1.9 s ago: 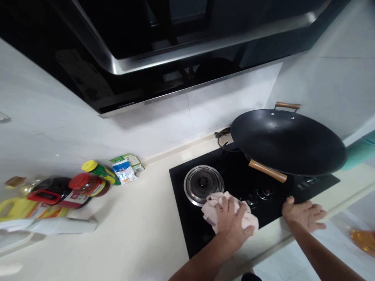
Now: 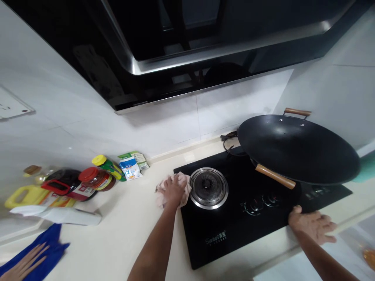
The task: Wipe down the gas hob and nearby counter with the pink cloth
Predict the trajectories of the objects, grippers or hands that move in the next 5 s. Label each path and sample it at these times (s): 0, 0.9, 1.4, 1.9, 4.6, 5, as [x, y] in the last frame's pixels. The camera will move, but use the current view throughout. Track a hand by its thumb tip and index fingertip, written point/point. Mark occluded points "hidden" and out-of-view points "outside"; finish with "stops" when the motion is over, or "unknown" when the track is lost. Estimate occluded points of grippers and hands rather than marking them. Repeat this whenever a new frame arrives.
pink cloth: hidden [179, 254] [170, 191] [163, 250] [170, 276] [187, 255]
right hand: [299, 206]/[319, 209] [298, 211]/[319, 210] [298, 211]/[323, 211] [299, 212]/[325, 213] [302, 211]/[327, 213] [295, 211]/[303, 206]

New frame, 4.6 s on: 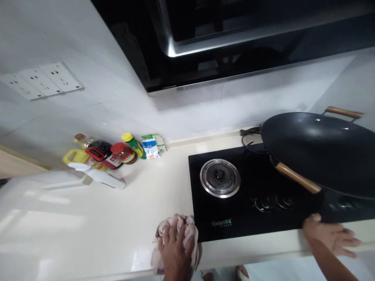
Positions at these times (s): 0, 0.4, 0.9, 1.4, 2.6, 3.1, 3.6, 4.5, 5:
pink cloth: [176, 240] [195, 230] [256, 216] [217, 232] [261, 241] [267, 241] [272, 241] [161, 262] [233, 258]
left hand: [188, 244]/[189, 225] [207, 226]/[205, 215] [283, 227]/[273, 209] [227, 227]/[217, 210] [274, 262]/[280, 243] unknown
right hand: [320, 218]/[350, 226] [311, 216]/[322, 213] [312, 208]/[317, 203] stops

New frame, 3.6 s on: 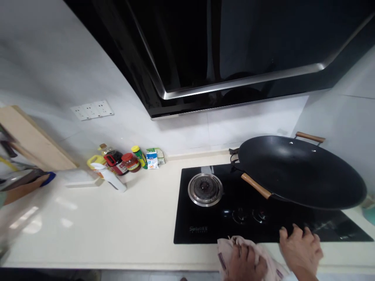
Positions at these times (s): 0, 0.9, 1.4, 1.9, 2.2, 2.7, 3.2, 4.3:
pink cloth: [249, 259] [141, 262] [207, 269] [159, 264] [142, 264] [147, 245] [179, 220] [193, 230]
left hand: [256, 267]/[261, 258] outside/[148, 253] [217, 276]/[209, 254] [164, 277]/[165, 256] [144, 269]/[144, 251] [156, 241]/[153, 230] [178, 212]/[179, 211] [204, 234]/[200, 221]

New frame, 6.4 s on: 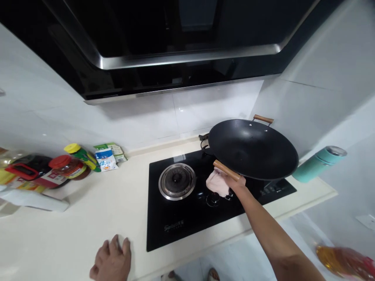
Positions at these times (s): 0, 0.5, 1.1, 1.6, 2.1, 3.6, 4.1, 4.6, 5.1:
pink cloth: [218, 183] [260, 194] [229, 219] [232, 216] [188, 228] [207, 244] outside [144, 271] outside
right hand: [227, 166]/[225, 166] [265, 183]/[266, 183] [219, 222]/[221, 213] [227, 218]/[226, 211] [178, 239]/[180, 222] [208, 264]/[191, 253] outside outside outside

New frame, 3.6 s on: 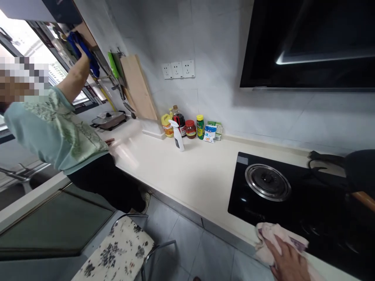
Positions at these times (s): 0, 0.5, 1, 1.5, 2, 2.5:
pink cloth: [281, 247] [200, 203] [217, 213] [195, 200] [182, 189] [226, 155]
right hand: [272, 261]/[259, 237] [192, 215]/[188, 201] [209, 225]/[203, 208] [184, 212]/[181, 202] [175, 201]/[172, 190] [218, 154]/[220, 148]

